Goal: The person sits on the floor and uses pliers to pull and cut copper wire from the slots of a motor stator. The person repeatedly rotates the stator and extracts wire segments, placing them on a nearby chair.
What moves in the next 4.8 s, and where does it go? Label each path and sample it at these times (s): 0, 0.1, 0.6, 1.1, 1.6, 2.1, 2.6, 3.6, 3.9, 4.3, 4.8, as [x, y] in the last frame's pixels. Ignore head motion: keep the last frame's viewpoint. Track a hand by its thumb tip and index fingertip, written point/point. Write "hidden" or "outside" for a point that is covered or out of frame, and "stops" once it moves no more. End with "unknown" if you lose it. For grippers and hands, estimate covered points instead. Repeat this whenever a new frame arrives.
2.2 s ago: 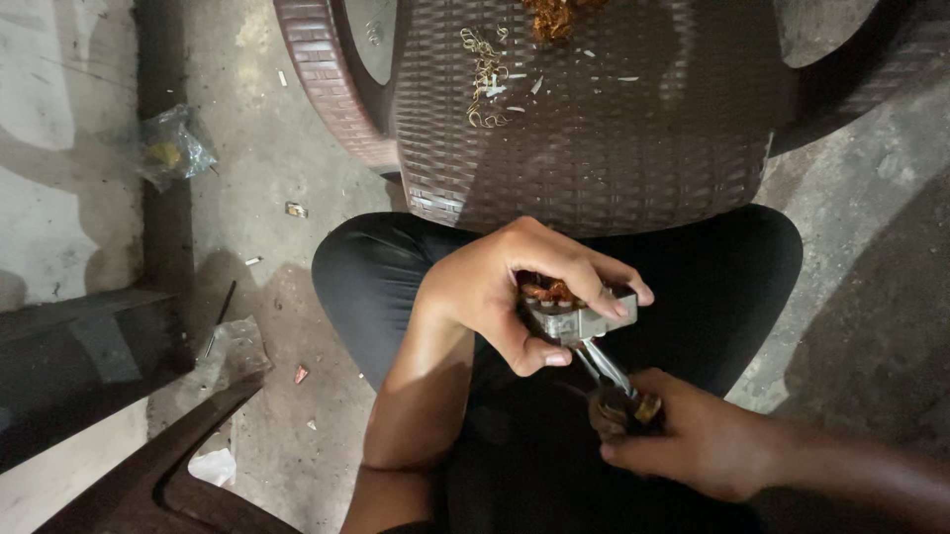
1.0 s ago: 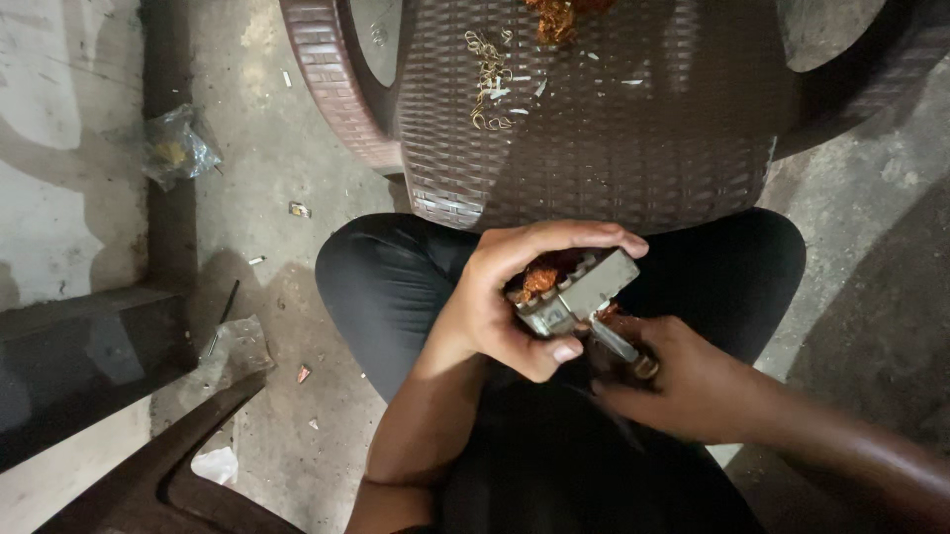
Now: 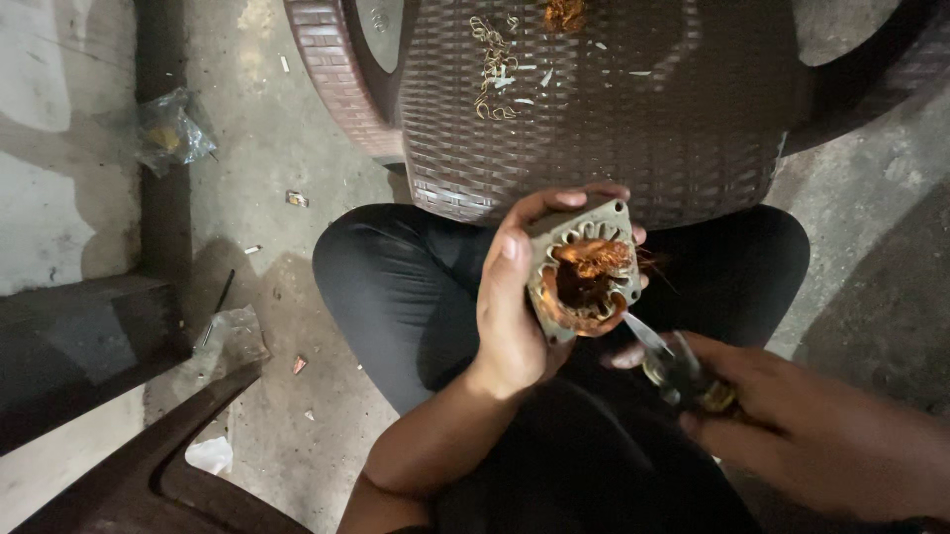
square metal motor stator with copper windings: [583, 271] [589, 278] [596, 280] [601, 278] [607, 290] [614, 298] [619, 295] [615, 283] [603, 279] [600, 285] [566, 260]
needle-nose pliers with yellow and black handles: [671, 368] [667, 366] [677, 363] [669, 367] [677, 373] [678, 385] [671, 360] [674, 287] [657, 336] [642, 361] [609, 421]
left hand: [506, 231]/[580, 210] [521, 250]/[586, 221] [568, 287]/[604, 234] [572, 299]/[603, 240] [586, 314]/[616, 270] [607, 326]/[635, 287] [590, 318]/[628, 286] [576, 271]/[616, 261] [555, 289]/[603, 256] [538, 296]/[600, 269] [470, 239]/[547, 225]
right hand: [689, 433]/[667, 373] [686, 426]/[676, 364] [683, 430]/[655, 404] [684, 426]/[676, 388] [684, 432]/[678, 427] [651, 439]/[679, 427] [642, 395]/[644, 358] [671, 291]/[699, 263] [632, 376]/[632, 339] [647, 416]/[625, 384] [620, 466]/[582, 452]

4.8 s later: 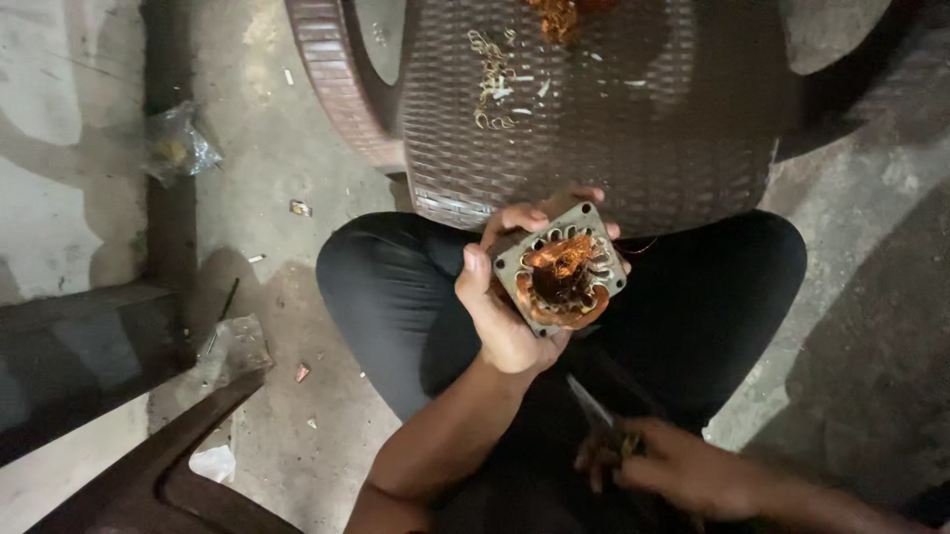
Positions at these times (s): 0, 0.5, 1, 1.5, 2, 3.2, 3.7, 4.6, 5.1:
square metal motor stator with copper windings: [561, 270] [545, 255] [571, 280] [572, 281] [570, 278] [593, 285] [596, 288] [605, 306] [595, 287]
needle-nose pliers with yellow and black handles: [609, 429] [675, 375] [645, 333] [646, 338] [645, 335] [648, 317] [660, 305] [688, 286] [678, 279]
left hand: [469, 250]/[543, 236] [454, 239]/[523, 210] [505, 269]/[558, 240] [519, 282]/[569, 241] [521, 287]/[566, 240] [574, 291]/[603, 259] [584, 276]/[610, 262] [579, 251]/[627, 265] [568, 231]/[616, 237]
right hand: [620, 474]/[582, 460] [705, 450]/[709, 396] [658, 391]/[680, 376] [649, 385]/[652, 327] [647, 380]/[648, 329] [639, 347]/[659, 316] [665, 328]/[692, 300] [703, 274]/[721, 250] [694, 302]/[712, 263]

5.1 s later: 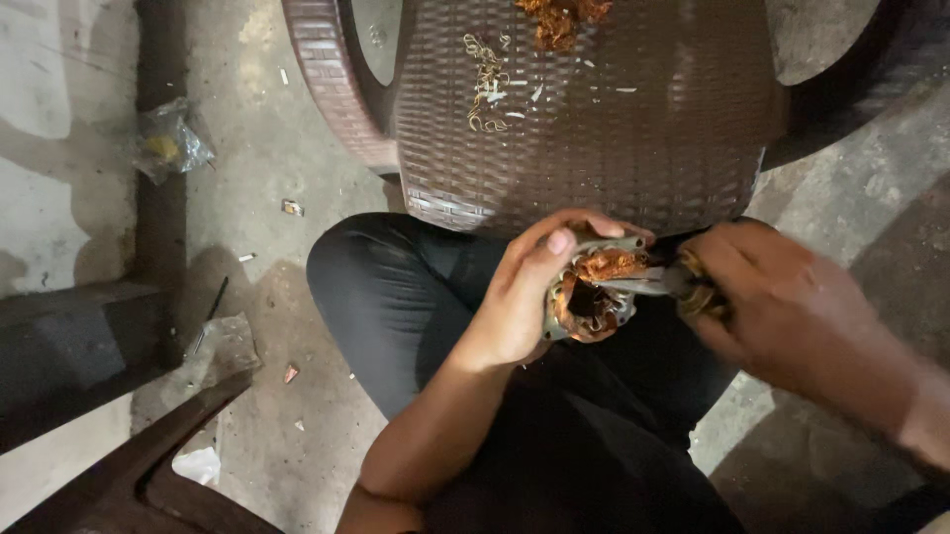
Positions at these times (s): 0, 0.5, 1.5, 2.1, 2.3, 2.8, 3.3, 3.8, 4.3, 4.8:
square metal motor stator with copper windings: [591, 288] [570, 267] [577, 312] [571, 285] [555, 265] [602, 282] [594, 298] [607, 276] [627, 293] [616, 279]
needle-nose pliers with yellow and black handles: [672, 282] [674, 301] [694, 317] [646, 343] [652, 342] [695, 287] [697, 295] hidden hidden hidden
left hand: [564, 232]/[612, 239] [554, 297]/[576, 175] [534, 289]/[599, 243] [524, 321]/[570, 214] [491, 361]/[528, 196] [586, 379]/[570, 217] [612, 367]/[589, 230] [636, 343]/[577, 221] [659, 357]/[588, 241] [667, 337]/[573, 230]
right hand: [688, 305]/[706, 267] [668, 348]/[690, 344] [697, 336]/[727, 303] [657, 401]/[653, 375] [662, 403]/[623, 353] [651, 318]/[647, 295] [652, 341]/[641, 298] [582, 345]/[563, 313] [578, 335]/[574, 289] [579, 330]/[568, 295]

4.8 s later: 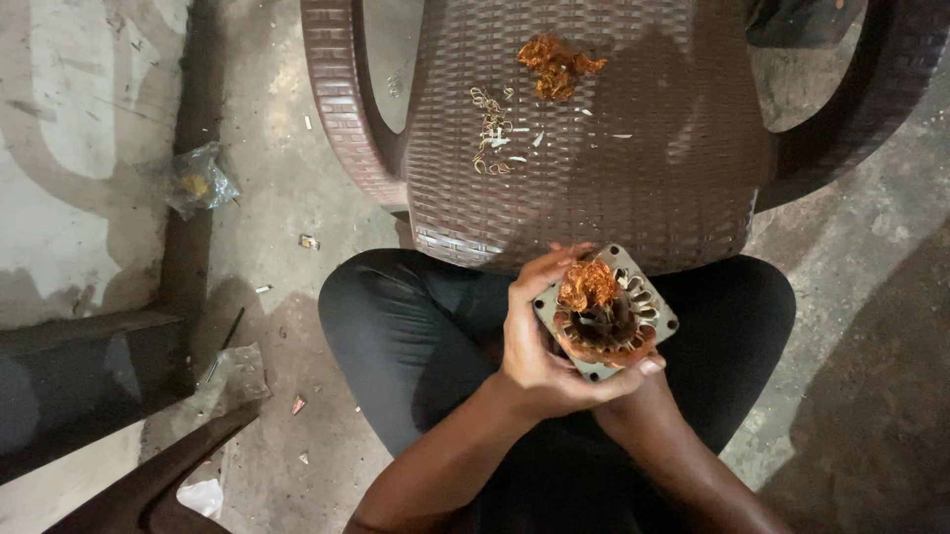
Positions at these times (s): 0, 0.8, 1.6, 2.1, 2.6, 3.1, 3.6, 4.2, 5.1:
square metal motor stator with copper windings: [604, 313] [603, 307] [587, 290] [563, 292] [566, 284] [542, 294] [533, 325] [534, 332] [533, 285]
needle-nose pliers with yellow and black handles: hidden hidden [576, 290] [554, 291] [562, 279] [546, 290] hidden hidden hidden
left hand: [655, 370]/[563, 267] [653, 359]/[571, 285] [644, 375]/[537, 259] [617, 419]/[510, 249] [604, 326]/[492, 217] [588, 394]/[511, 232] [523, 403]/[528, 260] [516, 372]/[521, 264] [584, 296]/[477, 265]
right hand: [577, 364]/[565, 329] [576, 350]/[563, 322] [584, 344]/[581, 311] [553, 326]/[552, 287] [542, 326]/[536, 292] [535, 320]/[549, 289] [541, 310]/[526, 288] [512, 292]/[489, 285] [519, 348]/[533, 282]

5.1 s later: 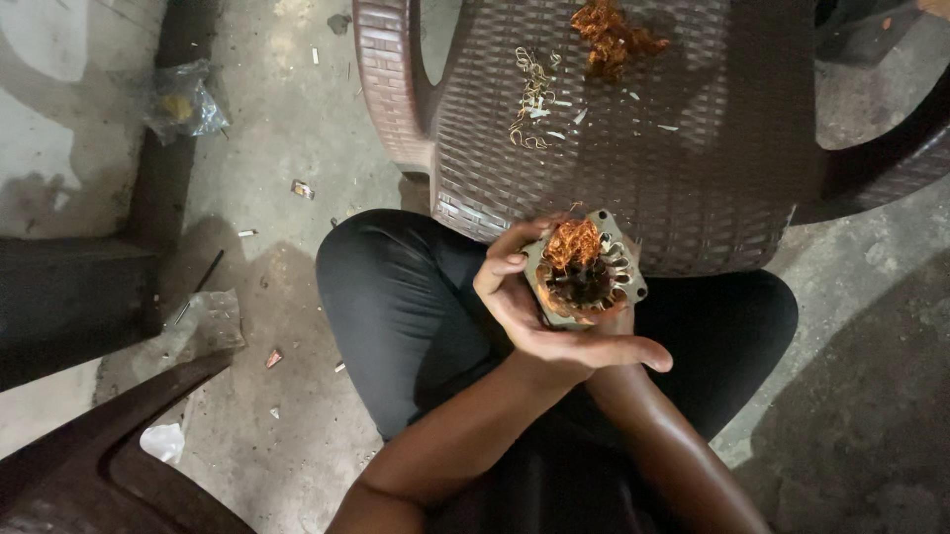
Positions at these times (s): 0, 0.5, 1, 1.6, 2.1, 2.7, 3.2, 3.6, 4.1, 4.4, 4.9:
square metal motor stator with copper windings: [585, 273] [611, 282] [607, 274] [620, 344] [607, 350] [589, 326] [579, 318] [601, 270] [607, 281] [601, 304] [585, 352]
needle-nose pliers with yellow and black handles: hidden hidden hidden hidden hidden hidden hidden [601, 255] [607, 276] [606, 301] hidden
left hand: [651, 295]/[518, 241] [680, 394]/[566, 262] [675, 348]/[569, 202] [569, 337]/[613, 261] [555, 311]/[615, 293] [525, 290]/[579, 274] [490, 270]/[570, 268] [608, 349]/[587, 218] [638, 347]/[542, 225] [629, 368]/[581, 251] [599, 420]/[588, 338]
right hand: [547, 335]/[563, 267] [565, 344]/[576, 252] [601, 311]/[574, 222] [574, 340]/[585, 259] [562, 335]/[574, 267] [546, 317]/[553, 269] [557, 326]/[557, 299] [547, 326]/[565, 265] [559, 327]/[564, 283] [557, 342]/[559, 296] [529, 374]/[530, 324]

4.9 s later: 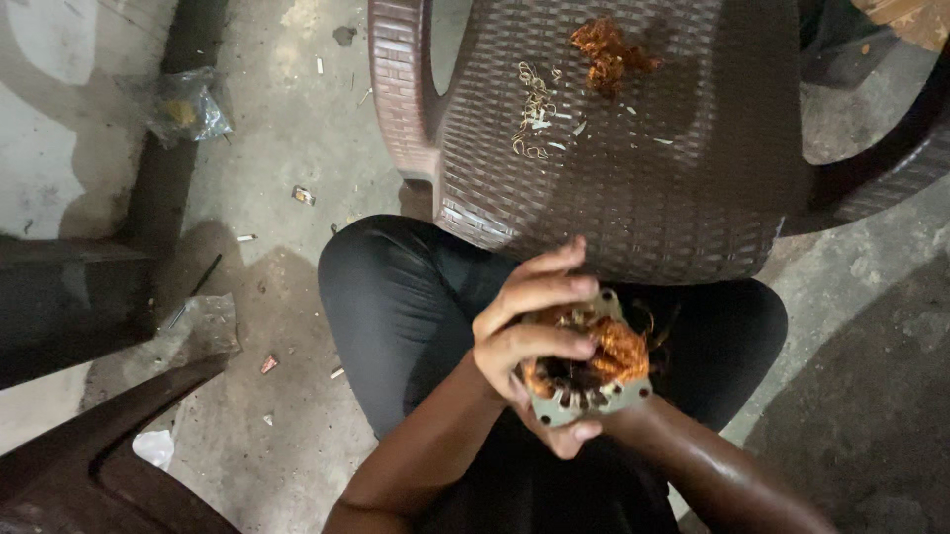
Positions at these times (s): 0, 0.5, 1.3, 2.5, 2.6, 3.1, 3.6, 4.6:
square metal motor stator with copper windings: [586, 357] [576, 383] [554, 372] [563, 368] [559, 369] [566, 359] [570, 341] [601, 351]
left hand: [599, 424]/[590, 343] [460, 528]/[541, 401] [434, 491]/[535, 385] [571, 386]/[566, 346] [592, 390]/[570, 349] [614, 355]/[570, 346] [552, 470]/[559, 338] [636, 450]/[597, 405]
right hand: [527, 379]/[528, 329] [531, 409]/[529, 365] [528, 409]/[530, 375] [583, 376]/[590, 353] [583, 367]/[587, 350] [604, 361]/[602, 343] [577, 368]/[582, 345] [637, 377]/[611, 341]

